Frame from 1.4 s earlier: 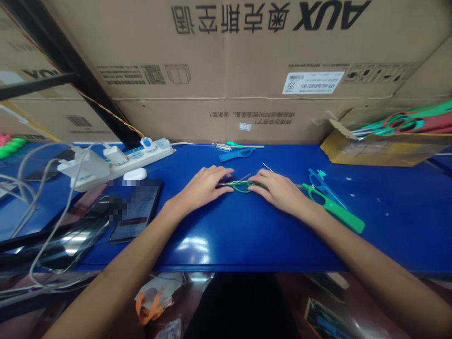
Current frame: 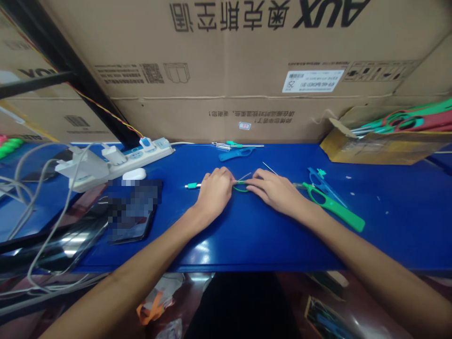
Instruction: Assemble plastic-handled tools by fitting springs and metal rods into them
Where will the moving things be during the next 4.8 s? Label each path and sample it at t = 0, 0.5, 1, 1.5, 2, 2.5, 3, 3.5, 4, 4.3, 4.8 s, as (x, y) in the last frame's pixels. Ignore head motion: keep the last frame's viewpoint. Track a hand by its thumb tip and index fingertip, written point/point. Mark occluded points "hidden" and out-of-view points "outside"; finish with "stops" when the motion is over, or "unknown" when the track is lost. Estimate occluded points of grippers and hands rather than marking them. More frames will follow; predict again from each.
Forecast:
green handle shell with metal rod: (237, 186) (237, 185) (239, 185) (240, 184) (239, 183) (240, 185) (242, 187) (247, 190) (248, 193) (245, 190) (247, 188)
left hand: (234, 180)/(233, 184) (233, 178)/(234, 182) (239, 184)/(236, 184) (236, 182)/(235, 181) (228, 182)/(233, 176) (231, 183)/(235, 182) (234, 183)/(238, 183) (244, 190)/(243, 189) (245, 189)/(244, 192) (242, 187)/(241, 191) (247, 187)/(246, 181)
right hand: (248, 188)/(243, 183) (248, 188)/(246, 183) (249, 187)/(245, 182) (248, 187)/(246, 183) (254, 175)/(249, 172) (252, 180)/(249, 183) (253, 179)/(254, 185) (250, 183)/(252, 187) (249, 195)/(250, 189) (250, 190)/(254, 187) (259, 196)/(258, 188)

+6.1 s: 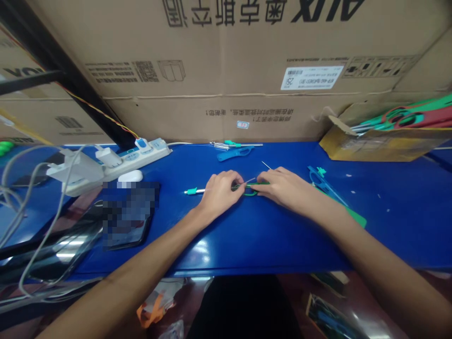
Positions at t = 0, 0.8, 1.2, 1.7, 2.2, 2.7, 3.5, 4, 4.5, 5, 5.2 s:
left hand: (242, 185)/(242, 187) (248, 191)/(243, 193) (245, 192)/(245, 192) (247, 192)/(247, 191) (247, 197)/(247, 194) (248, 197)/(248, 193) (247, 194)/(247, 191) (241, 192)/(242, 188) stops
right hand: (258, 191)/(250, 189) (252, 192)/(254, 195) (256, 192)/(256, 195) (261, 192)/(259, 195) (260, 191)/(259, 190) (258, 202)/(251, 196) (257, 200)/(251, 195) (258, 196)/(252, 194) stops

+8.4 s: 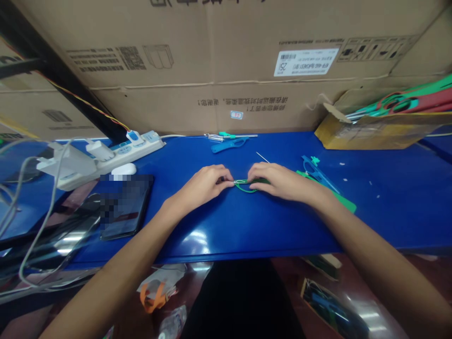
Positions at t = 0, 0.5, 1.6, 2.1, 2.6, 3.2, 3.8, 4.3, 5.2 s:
small green plastic trigger: (315, 160) (315, 160) (315, 160) (315, 160) (315, 160) (315, 160) (302, 150) (290, 140) (248, 183)
right hand: (249, 187)/(249, 187) (252, 181)/(254, 185) (261, 168)/(249, 166) (278, 147)/(267, 146) (284, 142)/(275, 141) (310, 142)/(306, 142) (311, 158)/(324, 164) (290, 137)/(294, 142) (260, 184)/(270, 184)

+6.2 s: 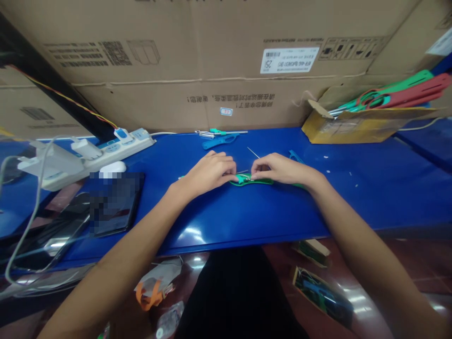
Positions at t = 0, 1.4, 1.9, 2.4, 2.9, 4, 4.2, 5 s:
green handle shell with metal rod: (234, 180) (235, 179) (235, 178) (233, 173) (232, 174) (232, 173) (233, 174) (228, 172)
left hand: (239, 178)/(231, 178) (241, 175)/(235, 175) (240, 174)/(235, 173) (238, 180)/(233, 168) (228, 172)/(231, 172) (229, 174)/(230, 176) (228, 174)/(228, 176) (225, 172)/(226, 170)
right hand: (250, 177)/(254, 181) (250, 183)/(256, 178) (250, 183)/(256, 179) (248, 182)/(252, 176) (245, 183)/(237, 178) (245, 178)/(244, 174) (245, 179)/(241, 171) (244, 176)/(237, 171)

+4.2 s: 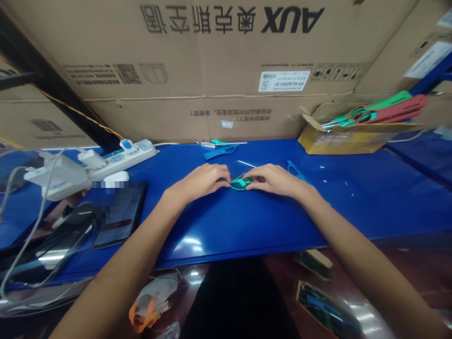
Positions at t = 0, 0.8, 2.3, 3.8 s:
small silver metal part: hidden hidden (207, 156) (236, 168)
left hand: (229, 184)/(229, 186) (226, 182)/(227, 180) (203, 161)/(209, 158) (237, 172)/(244, 168)
right hand: (246, 188)/(241, 181) (244, 186)/(238, 180) (313, 169)/(319, 169) (245, 166)/(241, 161)

